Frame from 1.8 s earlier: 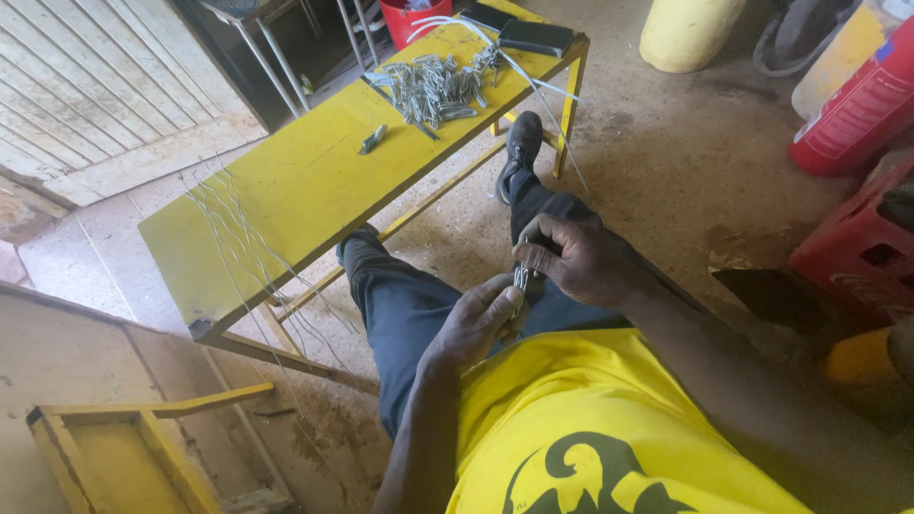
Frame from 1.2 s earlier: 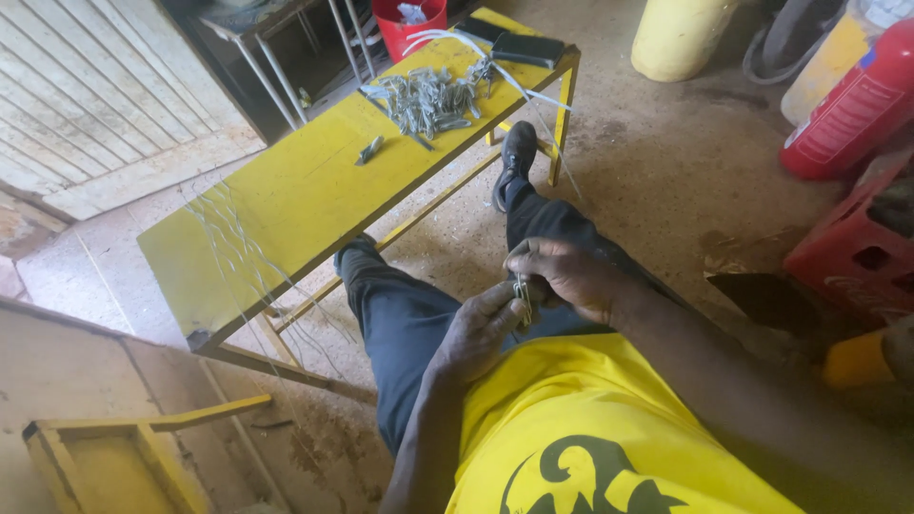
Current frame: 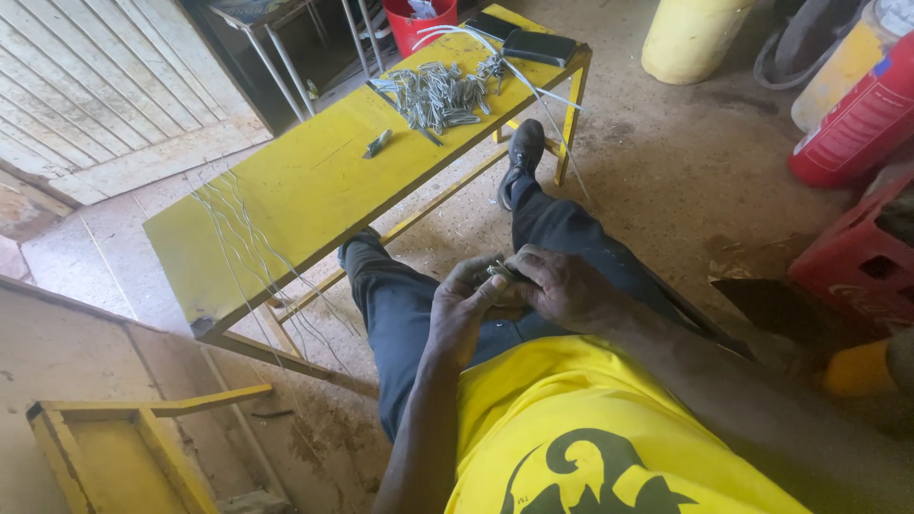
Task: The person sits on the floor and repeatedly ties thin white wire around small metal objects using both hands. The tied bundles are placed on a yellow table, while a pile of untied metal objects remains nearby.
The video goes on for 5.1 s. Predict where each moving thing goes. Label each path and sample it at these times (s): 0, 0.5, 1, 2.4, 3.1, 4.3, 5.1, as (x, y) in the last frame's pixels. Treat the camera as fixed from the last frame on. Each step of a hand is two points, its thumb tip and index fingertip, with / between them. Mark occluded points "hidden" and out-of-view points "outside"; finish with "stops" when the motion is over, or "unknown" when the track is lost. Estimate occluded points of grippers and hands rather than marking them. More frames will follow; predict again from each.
small folded wire bundle: (506, 273) (511, 275) (506, 264) (413, 138) stops
long thin silver wire: hidden hidden hidden (272, 264) (249, 286) (227, 291) (565, 188)
left hand: (503, 276)/(498, 258) (453, 261)/(463, 253) (330, 288)/(317, 306) (333, 319)/(335, 324) (281, 336)/(293, 339) (250, 345)/(262, 341) (445, 275)/(446, 255)
right hand: (501, 288)/(507, 274) (502, 288)/(508, 268) (511, 274)/(505, 261) (468, 229)/(467, 231) (440, 262)/(438, 261) (445, 262)/(442, 263) (439, 265)/(451, 258)

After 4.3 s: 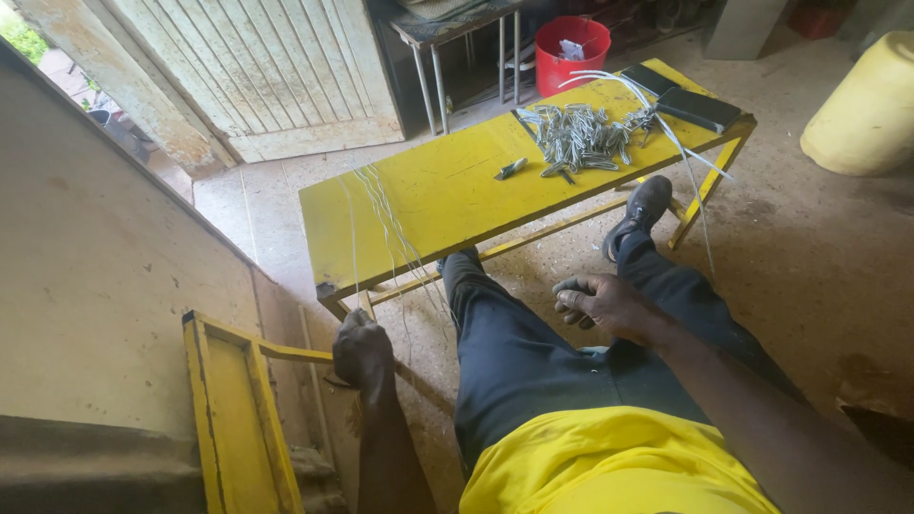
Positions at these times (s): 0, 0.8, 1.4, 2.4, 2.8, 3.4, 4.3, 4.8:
long thin silver wire: (354, 264) (720, 256) (752, 328) (696, 358) (701, 356) (733, 387) (760, 331) (720, 267)
left hand: (359, 316)/(368, 316) (567, 306)/(570, 288) (549, 304)/(561, 284) (528, 280)/(539, 270) (533, 274)/(553, 261) (545, 285)/(570, 272) (575, 325)/(585, 314) (575, 288)/(594, 285)
right hand: (559, 294)/(552, 294) (570, 295)/(579, 292) (646, 290)/(659, 308) (591, 311)/(578, 313) (602, 305)/(591, 310) (604, 313)/(590, 316) (612, 311)/(632, 328) (664, 266)/(682, 268)

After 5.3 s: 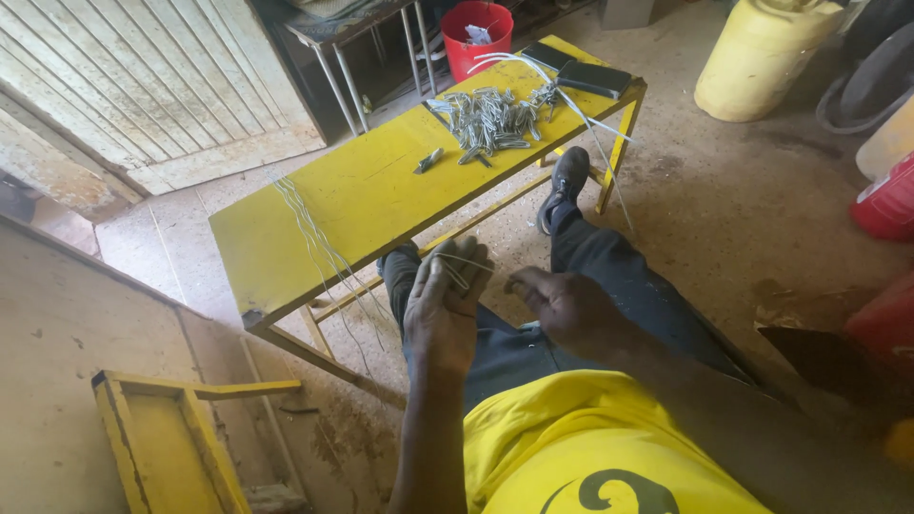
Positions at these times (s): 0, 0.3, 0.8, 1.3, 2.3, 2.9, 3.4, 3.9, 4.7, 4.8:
long thin silver wire: (478, 266) (657, 331) (643, 335) (665, 302) (671, 226) (657, 344) (636, 335) (627, 324) (662, 287) (661, 282)
left hand: (436, 265)/(447, 243) (457, 272)/(482, 235) (434, 272)/(466, 259) (435, 261)/(440, 242) (523, 296)/(529, 292) (442, 269)/(455, 250) (449, 260)/(465, 246) (445, 264)/(466, 255) (476, 281)/(484, 260) (492, 296)/(499, 284)
right hand: (518, 282)/(507, 284) (533, 284)/(518, 280) (517, 304)/(504, 296) (542, 276)/(538, 287) (549, 268)/(553, 256) (511, 296)/(517, 301) (510, 296)/(519, 305) (505, 295)/(516, 309) (540, 288)/(548, 301) (537, 287)/(547, 301)

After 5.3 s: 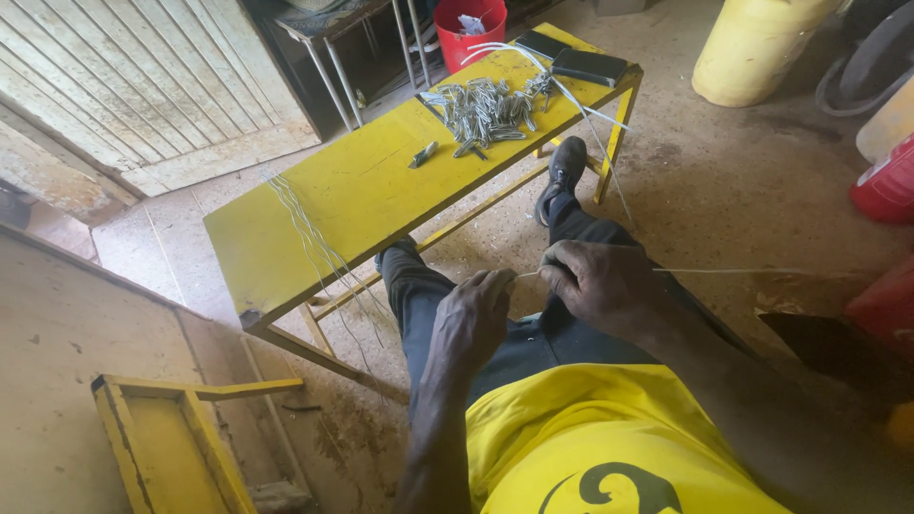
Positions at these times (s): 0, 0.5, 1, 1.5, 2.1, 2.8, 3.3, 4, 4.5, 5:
long thin silver wire: (664, 270) (632, 306) (609, 328) (611, 324) (606, 324) (659, 279) (659, 278) (602, 302) (498, 291) (493, 289)
left hand: (511, 291)/(517, 280) (484, 262)/(501, 254) (450, 263)/(466, 247) (458, 261)/(477, 240) (452, 266)/(465, 252) (517, 300)/(520, 281) (522, 287)/(522, 276) (482, 266)/(491, 252) (453, 268)/(469, 253) (450, 260)/(466, 247)
right hand: (540, 267)/(548, 260) (523, 267)/(522, 264) (506, 292)/(512, 297) (511, 290)/(515, 294) (505, 293)/(507, 299) (538, 275)/(562, 293) (540, 269)/(554, 275) (515, 276)/(515, 278) (501, 295)/(504, 298) (499, 292)/(505, 295)

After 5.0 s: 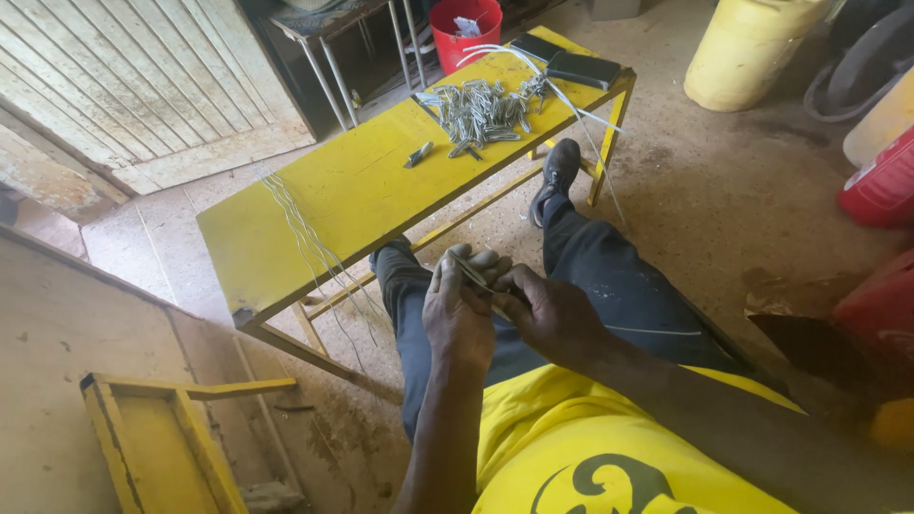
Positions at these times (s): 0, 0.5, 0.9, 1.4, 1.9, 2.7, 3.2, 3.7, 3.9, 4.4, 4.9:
long thin silver wire: (490, 288) (520, 280) (527, 271) (495, 264) (483, 284) (487, 278) (482, 275) (481, 273) (489, 274) (523, 278) (512, 258)
left hand: (447, 259)/(463, 247) (496, 281)/(505, 256) (512, 286)/(523, 276) (466, 267)/(476, 251) (457, 269)/(469, 253) (456, 261)/(476, 242) (446, 262)/(462, 251) (445, 265)/(457, 257) (452, 262)/(472, 260) (517, 291)/(520, 271) (497, 267)/(500, 257)
right hand: (496, 291)/(501, 295) (525, 275)/(531, 290) (534, 266)/(539, 261) (519, 273)/(512, 270) (504, 299)/(497, 303) (508, 290)/(503, 301) (509, 286)/(505, 296) (511, 274)/(507, 295) (524, 271)/(525, 296) (540, 266)/(548, 278) (543, 247)/(542, 247)

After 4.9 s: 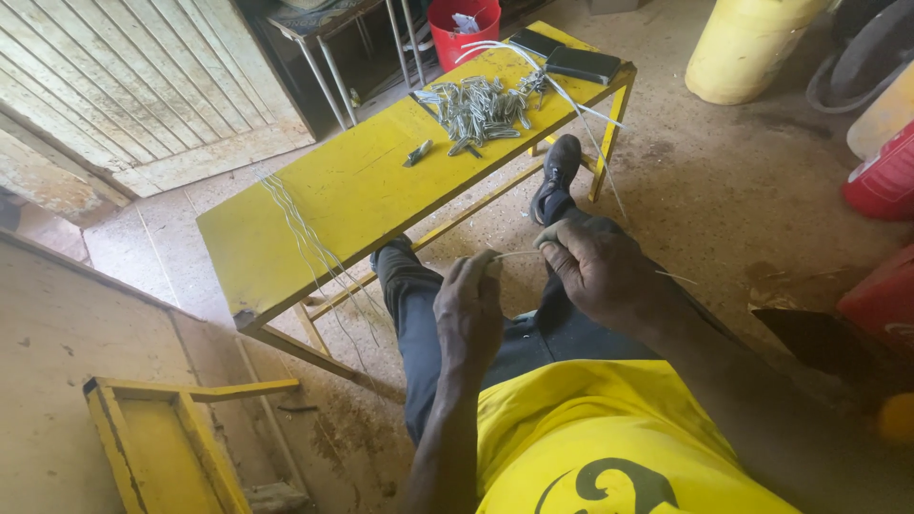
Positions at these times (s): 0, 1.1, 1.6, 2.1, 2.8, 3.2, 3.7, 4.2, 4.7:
long thin silver wire: (511, 254) (449, 281) (455, 274) (473, 274) (464, 276) (487, 258) (497, 264) (477, 259) (490, 273)
left hand: (496, 264)/(500, 253) (418, 267)/(439, 256) (421, 261)/(451, 248) (443, 257)/(458, 241) (434, 254)/(462, 238) (474, 276)/(480, 240) (486, 270)/(490, 260) (463, 264)/(477, 252) (474, 261)/(495, 251)
right hand: (542, 243)/(542, 243) (488, 310)/(479, 326) (500, 303)/(487, 316) (510, 286)/(503, 309) (502, 289)/(494, 307) (529, 271)/(526, 289) (546, 255)/(543, 285) (518, 272)/(513, 314) (503, 292)/(513, 335)

